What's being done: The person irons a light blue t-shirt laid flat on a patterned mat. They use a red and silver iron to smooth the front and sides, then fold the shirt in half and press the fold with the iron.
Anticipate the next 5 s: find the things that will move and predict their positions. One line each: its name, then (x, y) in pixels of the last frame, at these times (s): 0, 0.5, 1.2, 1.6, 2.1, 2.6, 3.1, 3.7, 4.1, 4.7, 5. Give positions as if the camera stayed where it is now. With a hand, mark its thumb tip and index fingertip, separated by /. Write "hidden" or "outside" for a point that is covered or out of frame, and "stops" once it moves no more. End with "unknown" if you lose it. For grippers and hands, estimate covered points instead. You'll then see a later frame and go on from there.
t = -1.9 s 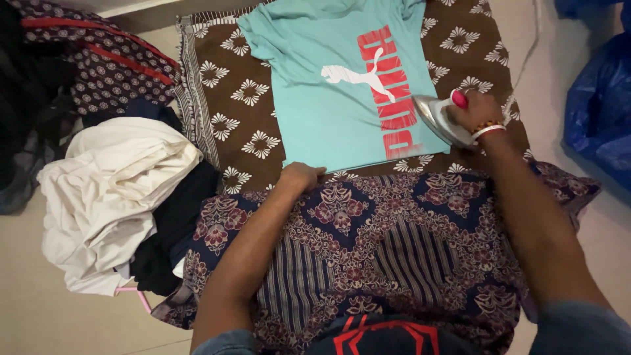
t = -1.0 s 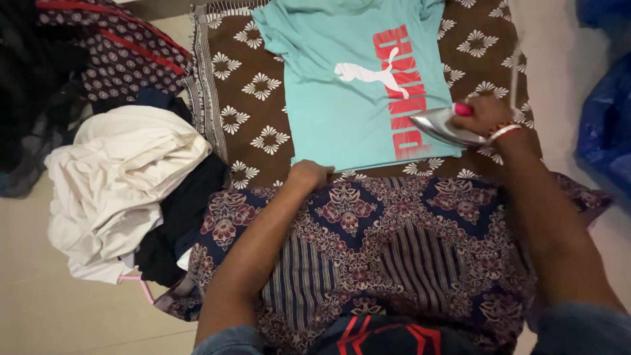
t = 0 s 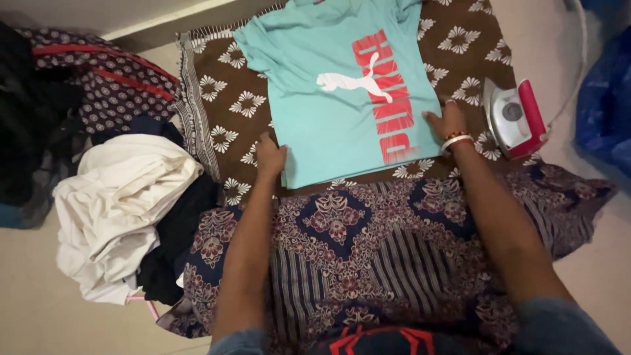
light blue t-shirt: (345, 91) (344, 92) (346, 96) (346, 99) (347, 102) (349, 102) (348, 103) (353, 102) (352, 101) (349, 98) (347, 100)
red and silver iron: (514, 118) (514, 118) (514, 118) (514, 118) (514, 118) (514, 118) (514, 118) (503, 115) (495, 123) (375, 141) (360, 141)
left hand: (286, 145)/(264, 130) (272, 136)/(277, 142) (277, 152)/(277, 159) (281, 164)/(277, 169) (281, 166)/(274, 156) (323, 175)/(320, 174) (320, 170)/(317, 169) (308, 167)/(302, 164) (305, 171)/(301, 166) (282, 159)/(282, 160) (284, 161)/(278, 161)
right hand: (427, 116)/(439, 101) (437, 108)/(437, 99) (448, 125)/(452, 119) (458, 122)/(459, 133) (440, 138)/(447, 125) (385, 154)/(391, 157) (410, 153)/(415, 138) (514, 100)/(520, 88) (500, 113)/(523, 93) (387, 133)/(385, 117) (369, 128)/(368, 114)

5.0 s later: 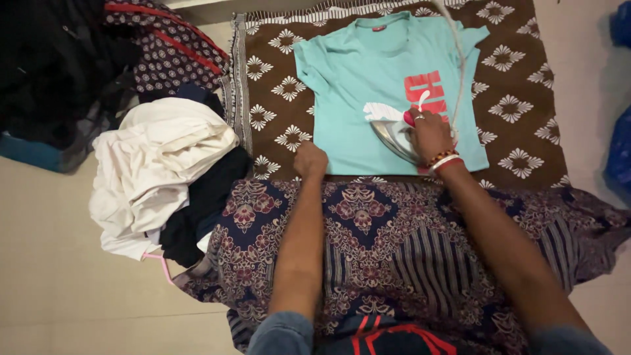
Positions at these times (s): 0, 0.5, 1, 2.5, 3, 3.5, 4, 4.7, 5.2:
red and silver iron: (404, 138) (382, 134) (365, 143) (355, 134) (348, 131) (378, 141) (379, 144) (361, 138) (357, 130)
left hand: (315, 151)/(309, 150) (316, 152)/(311, 150) (315, 154)/(309, 152) (295, 135)/(293, 129) (309, 160)/(312, 153) (322, 167)/(328, 158) (322, 171)/(325, 164) (325, 178)/(326, 166) (323, 178)/(327, 165)
right hand: (409, 129)/(410, 115) (377, 130)/(381, 116) (361, 137)/(359, 122) (345, 127)/(348, 115) (341, 128)/(343, 116) (372, 133)/(378, 120) (375, 133)/(388, 132) (356, 127)/(372, 123) (347, 113)/(351, 125)

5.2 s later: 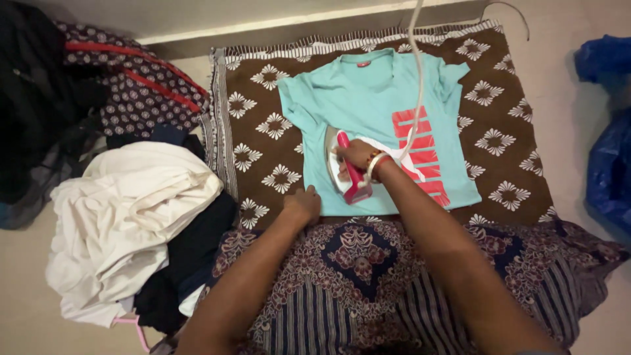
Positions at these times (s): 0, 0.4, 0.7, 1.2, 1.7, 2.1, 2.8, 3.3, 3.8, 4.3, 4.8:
red and silver iron: (346, 166) (339, 159) (335, 160) (348, 133) (340, 149) (346, 170) (379, 184) (377, 189) (428, 207) (472, 182) (456, 143)
left hand: (313, 217)/(315, 201) (313, 209)/(315, 201) (316, 221)/(312, 202) (319, 224)/(314, 225) (305, 211)/(303, 212) (304, 211)/(303, 207) (303, 205)/(309, 198) (301, 207)/(300, 204) (302, 204)/(302, 202) (302, 201)/(307, 198) (297, 204)/(308, 200)
right hand: (335, 150)/(339, 160) (334, 136)/(333, 146) (333, 135)/(332, 144) (345, 105)/(344, 116) (333, 127)/(333, 140) (336, 150)/(337, 163) (376, 180)/(382, 173) (372, 188)/(376, 176) (426, 213)/(427, 197) (476, 172)/(489, 172) (458, 129)/(473, 128)

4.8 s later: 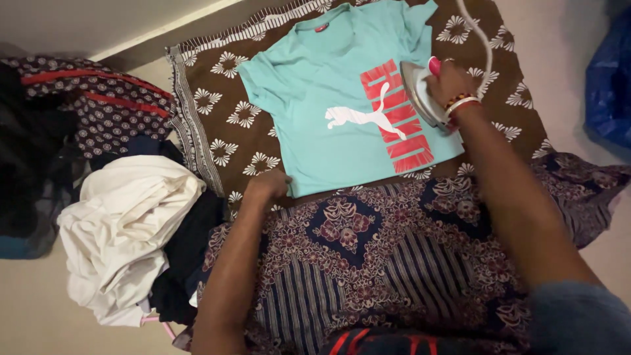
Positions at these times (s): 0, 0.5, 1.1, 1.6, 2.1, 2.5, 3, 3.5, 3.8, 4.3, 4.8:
red and silver iron: (430, 93) (432, 104) (434, 99) (407, 74) (394, 61) (385, 57) (384, 65) (424, 89) (451, 122) (480, 109) (525, 101)
left hand: (279, 188)/(291, 181) (280, 187)/(292, 181) (281, 187)/(292, 181) (279, 186)/(290, 180) (281, 186)/(283, 185) (284, 188)/(284, 187) (281, 187)/(282, 186) (282, 192)/(281, 190) (281, 188)/(281, 187) (281, 182)/(283, 181) (288, 162)/(275, 143)
right hand: (428, 77)/(445, 73) (431, 88)/(448, 83) (435, 83)/(450, 77) (410, 58)/(422, 52) (394, 44)/(406, 34) (384, 40)/(398, 29) (383, 49)/(393, 37) (422, 77)/(434, 69) (454, 122)/(459, 113) (488, 93)/(503, 89) (437, 110)/(447, 85)

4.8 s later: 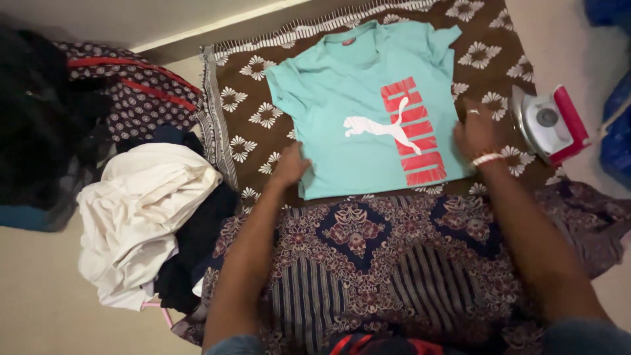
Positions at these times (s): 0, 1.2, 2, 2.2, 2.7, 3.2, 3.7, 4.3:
light blue t-shirt: (373, 114) (377, 129) (381, 134) (376, 134) (380, 132) stops
left hand: (309, 161)/(299, 142) (301, 167)/(296, 171) (340, 183)/(340, 180) (341, 181)/(340, 179) (304, 115)/(283, 101) (276, 119)/(267, 119) (310, 95)/(301, 89) (303, 83)/(301, 84)
right hand: (459, 124)/(470, 100) (481, 140)/(482, 142) (430, 134)/(425, 123) (436, 107)/(430, 97) (443, 81)/(450, 70) (467, 65)/(473, 60) (448, 69)/(456, 61) (435, 64)/(437, 62)

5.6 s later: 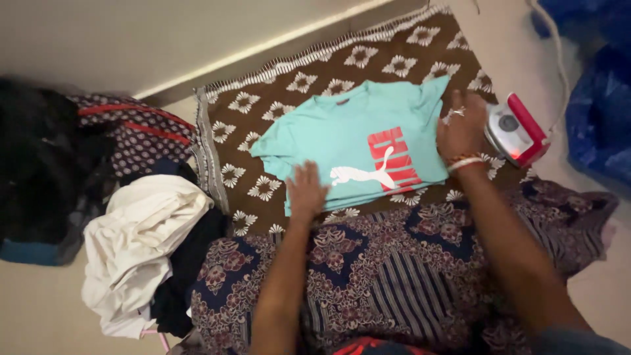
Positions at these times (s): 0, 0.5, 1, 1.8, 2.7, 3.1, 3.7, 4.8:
light blue t-shirt: (359, 150) (351, 145) stops
red and silver iron: (514, 129) (510, 121) (504, 125) (334, 142) (330, 157) (325, 158) (321, 153) (333, 132)
left hand: (328, 185)/(311, 163) (329, 223)/(323, 208) (328, 212)/(316, 196) (337, 213)/(329, 193) (337, 214)/(330, 195) stops
right hand: (438, 124)/(458, 98) (513, 101)/(517, 96) (505, 121)/(517, 107) (325, 137)/(317, 127) (324, 156)/(314, 148) (313, 154)/(307, 149) (310, 147)/(306, 142) (317, 116)/(332, 116)

